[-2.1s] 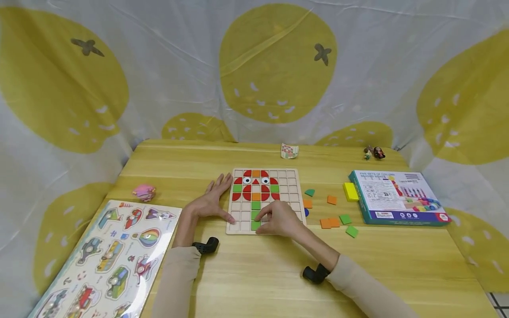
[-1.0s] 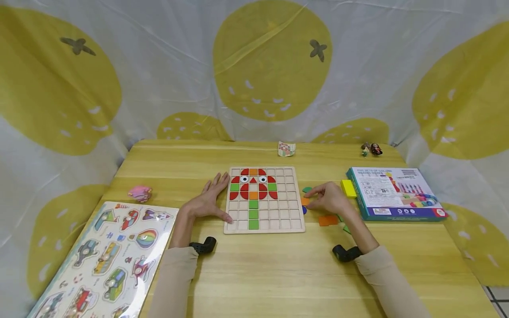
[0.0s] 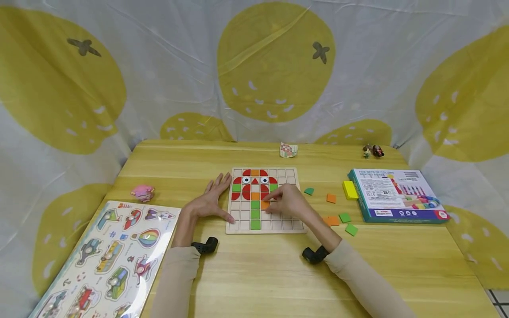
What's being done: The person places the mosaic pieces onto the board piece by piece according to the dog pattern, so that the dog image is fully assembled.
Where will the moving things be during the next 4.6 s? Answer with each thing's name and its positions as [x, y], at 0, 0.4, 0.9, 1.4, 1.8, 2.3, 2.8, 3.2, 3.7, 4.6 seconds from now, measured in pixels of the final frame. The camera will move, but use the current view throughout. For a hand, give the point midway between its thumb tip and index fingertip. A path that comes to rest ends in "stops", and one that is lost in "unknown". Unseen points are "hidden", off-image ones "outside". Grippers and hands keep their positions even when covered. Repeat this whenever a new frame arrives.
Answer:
orange square tile: [331, 198] [331, 198] [330, 200] [282, 205] [277, 205] stops
orange square tile: [327, 222] [327, 222] [327, 222] [327, 222] [327, 222] [327, 222] [322, 221] [291, 210] [267, 214] [266, 214]
right hand: [263, 205] [322, 195] [325, 201] [279, 206] [271, 206] [302, 202] [320, 223] [287, 212] [262, 216] [321, 220]

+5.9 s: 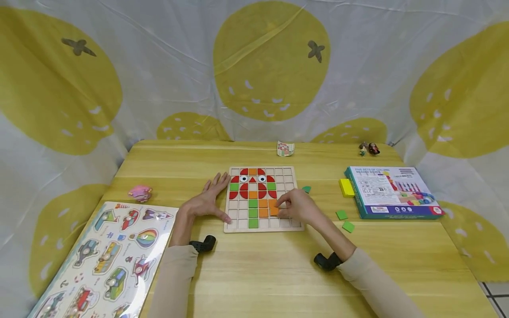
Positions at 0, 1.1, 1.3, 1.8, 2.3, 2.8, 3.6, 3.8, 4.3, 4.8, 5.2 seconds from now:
teal quarter-circle tile: [307, 189] [307, 189] [307, 189] [307, 190] [281, 203] stops
green square tile: [341, 215] [341, 215] [341, 215] [341, 215] [341, 215] [341, 215] [341, 215] [341, 215] [341, 216] [335, 214] [331, 214]
right hand: [271, 212] [300, 192] [302, 190] [301, 192] [277, 205] [277, 205] [331, 216] [330, 216] [338, 219] [330, 216] [328, 216]

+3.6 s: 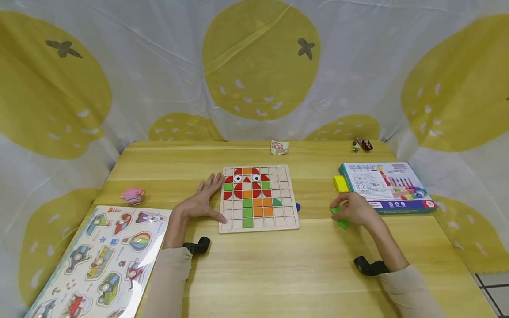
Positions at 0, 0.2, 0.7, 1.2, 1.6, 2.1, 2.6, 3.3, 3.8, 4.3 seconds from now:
green square tile: [336, 211] [336, 211] [335, 213] [329, 211] [325, 212] [284, 211] [278, 211] stops
green square tile: [343, 223] [343, 223] [343, 223] [343, 223] [343, 223] [343, 223] [343, 223] [344, 224] [337, 221] [285, 218]
right hand: [326, 213] [325, 214] [333, 216] [325, 213] [322, 213] [283, 212] [275, 212] [338, 225] [334, 224] [285, 221]

